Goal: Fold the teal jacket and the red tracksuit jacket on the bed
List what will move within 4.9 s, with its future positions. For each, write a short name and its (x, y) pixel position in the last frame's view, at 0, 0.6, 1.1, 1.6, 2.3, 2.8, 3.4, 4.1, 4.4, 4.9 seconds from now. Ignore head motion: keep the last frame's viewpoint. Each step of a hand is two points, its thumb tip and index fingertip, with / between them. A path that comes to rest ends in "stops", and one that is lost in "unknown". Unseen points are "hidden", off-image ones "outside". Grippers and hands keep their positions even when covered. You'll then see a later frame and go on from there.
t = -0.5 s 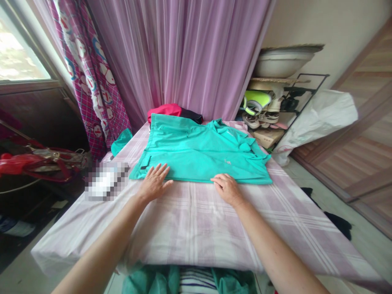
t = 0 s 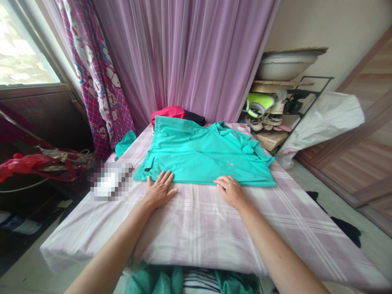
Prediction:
left hand: (176, 188)/(174, 174) (163, 181)/(161, 173) (139, 173)/(134, 178) (140, 175)/(135, 177) (141, 170)/(137, 165) (169, 168)/(165, 161) (168, 168)/(165, 160) (166, 169)/(166, 163) (166, 172)/(166, 166) (168, 178)/(167, 174)
right hand: (219, 184)/(212, 183) (219, 183)/(212, 183) (219, 184)/(212, 183) (219, 184)/(212, 183) (219, 183)/(212, 183) (218, 183)/(211, 182) (222, 172)/(223, 165) (254, 177)/(252, 170) (275, 179)/(269, 175) (270, 187)/(262, 181)

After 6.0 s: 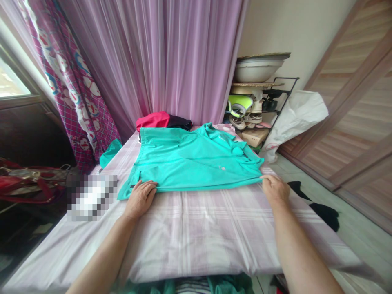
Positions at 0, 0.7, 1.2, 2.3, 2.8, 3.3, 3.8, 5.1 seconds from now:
left hand: (155, 189)/(158, 188) (156, 187)/(158, 182) (144, 181)/(144, 174) (155, 174)/(153, 166) (160, 181)/(158, 173) stops
right hand: (266, 178)/(260, 177) (247, 177)/(242, 177) (244, 179)/(241, 179) (242, 177)/(239, 175) (172, 171)/(172, 162) (193, 170)/(194, 163) (228, 175)/(225, 169) (208, 176)/(207, 170)

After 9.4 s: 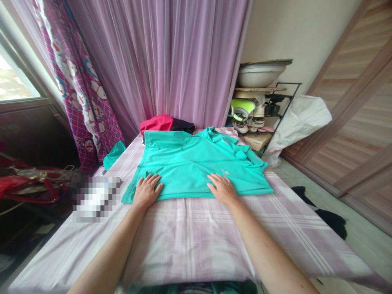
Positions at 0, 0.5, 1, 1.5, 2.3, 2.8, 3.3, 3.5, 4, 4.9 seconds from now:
right hand: (209, 184)/(207, 176) (209, 184)/(207, 176) (209, 184)/(206, 177) (209, 184)/(206, 177) (209, 184)/(207, 176) (218, 179)/(214, 175) (243, 166)/(242, 163) (244, 163)/(246, 163) (246, 163)/(250, 161) (201, 176)/(199, 170)

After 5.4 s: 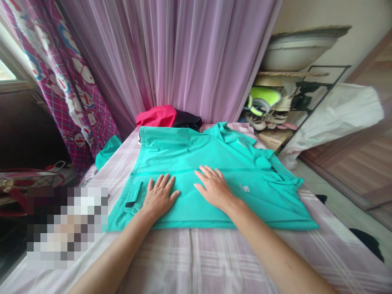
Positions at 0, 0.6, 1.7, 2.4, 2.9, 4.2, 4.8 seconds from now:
teal jacket: (208, 174) (208, 174) (208, 174) (205, 179) (203, 182) (204, 174) (204, 174)
right hand: (195, 185)/(193, 174) (192, 162)/(190, 161) (193, 160)/(191, 159) unknown

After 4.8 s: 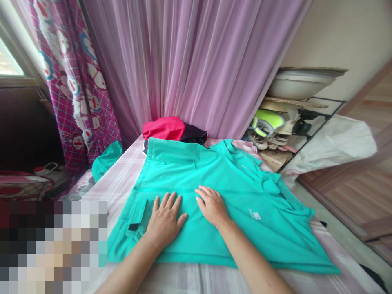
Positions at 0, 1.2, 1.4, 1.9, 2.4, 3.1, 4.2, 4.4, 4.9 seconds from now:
left hand: (185, 214)/(182, 198) (184, 214)/(181, 197) (184, 214)/(181, 197) (185, 214)/(181, 197) (171, 200)/(169, 188) (151, 162)/(146, 168) (150, 156)/(143, 155) (157, 147)/(148, 137) (176, 150)/(176, 148)

